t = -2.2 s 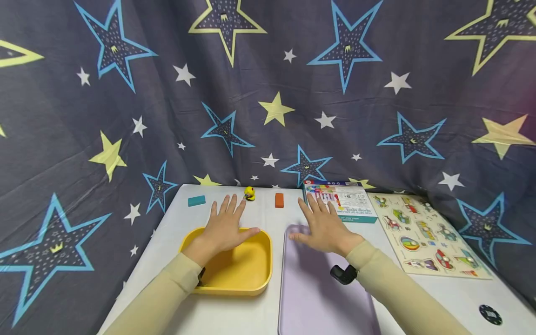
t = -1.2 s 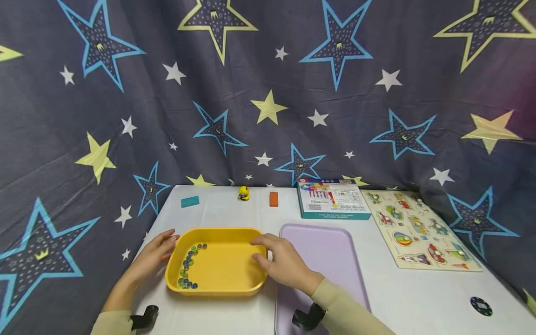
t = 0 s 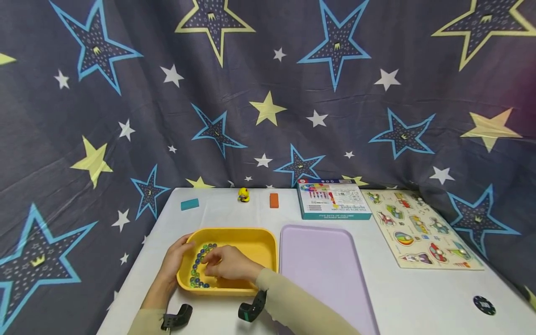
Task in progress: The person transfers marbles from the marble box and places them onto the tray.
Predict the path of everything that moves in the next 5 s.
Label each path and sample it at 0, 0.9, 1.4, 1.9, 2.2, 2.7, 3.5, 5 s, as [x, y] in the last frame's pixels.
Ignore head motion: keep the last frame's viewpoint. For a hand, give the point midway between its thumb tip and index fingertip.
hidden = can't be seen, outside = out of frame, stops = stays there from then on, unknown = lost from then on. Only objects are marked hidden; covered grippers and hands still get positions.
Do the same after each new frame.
blue glass marble: hidden hidden hidden [245, 246] [283, 235] [296, 241] [293, 247] [297, 249]
right hand: [210, 270] [209, 289] [207, 279] [250, 249] [288, 238] [302, 244] [299, 249] [217, 279]

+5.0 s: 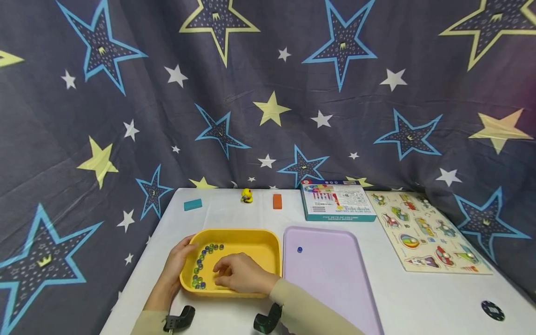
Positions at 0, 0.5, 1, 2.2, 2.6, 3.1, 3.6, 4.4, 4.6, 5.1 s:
green glass marble: hidden hidden hidden [251, 254] [300, 233] [319, 240] [318, 249] [331, 258] [337, 263] [337, 263]
right hand: [221, 280] [211, 286] [213, 291] [256, 254] [304, 233] [324, 242] [323, 250] [296, 240] [271, 251] [224, 278]

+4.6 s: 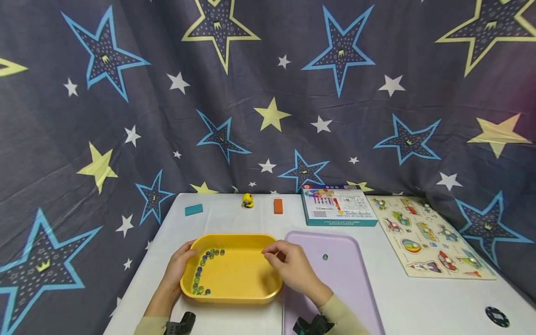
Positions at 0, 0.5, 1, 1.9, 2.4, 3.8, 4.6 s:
right hand: [272, 255] [224, 284] [216, 292] [216, 298] [222, 285] [327, 252] [323, 262]

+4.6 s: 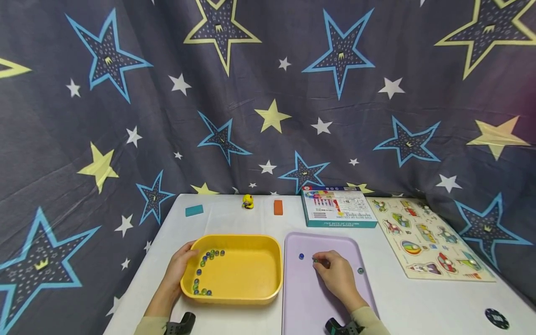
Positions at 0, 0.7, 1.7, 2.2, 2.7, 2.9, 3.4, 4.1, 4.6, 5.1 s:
green glass marble: [315, 262] hidden [360, 275] stops
right hand: [323, 262] [320, 254] [229, 286] [222, 292] [222, 297] [225, 298] [226, 293] [241, 298] [242, 300] [239, 294]

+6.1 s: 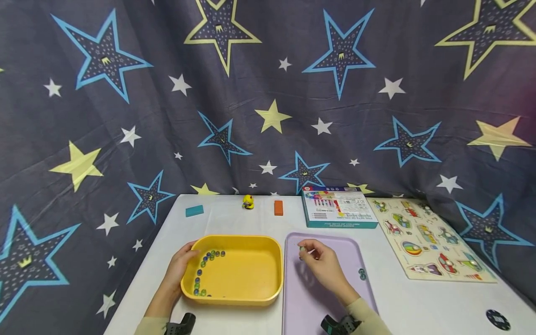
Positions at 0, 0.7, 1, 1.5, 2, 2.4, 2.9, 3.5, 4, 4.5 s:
green glass marble: [302, 249] [318, 256] [317, 261] [359, 262] stops
right hand: [308, 251] [326, 258] [324, 263] [325, 257] [288, 253] [246, 269] [226, 274] [210, 287] [210, 295] [211, 298]

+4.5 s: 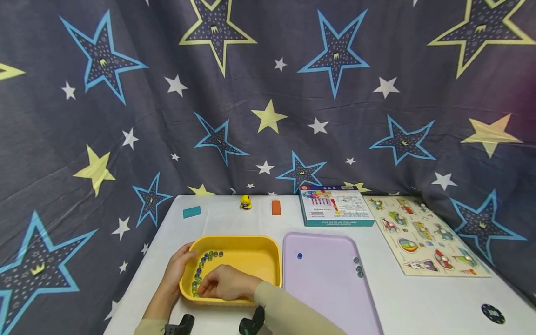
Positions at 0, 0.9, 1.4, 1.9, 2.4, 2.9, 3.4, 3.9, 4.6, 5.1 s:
blue glass marble: hidden hidden hidden hidden [256, 250] [290, 255] [299, 266] [306, 265] [321, 267] [333, 268]
right hand: [209, 299] [214, 299] [215, 299] [222, 282] [262, 253] [297, 258] [307, 268] [313, 269] [297, 251] [239, 266]

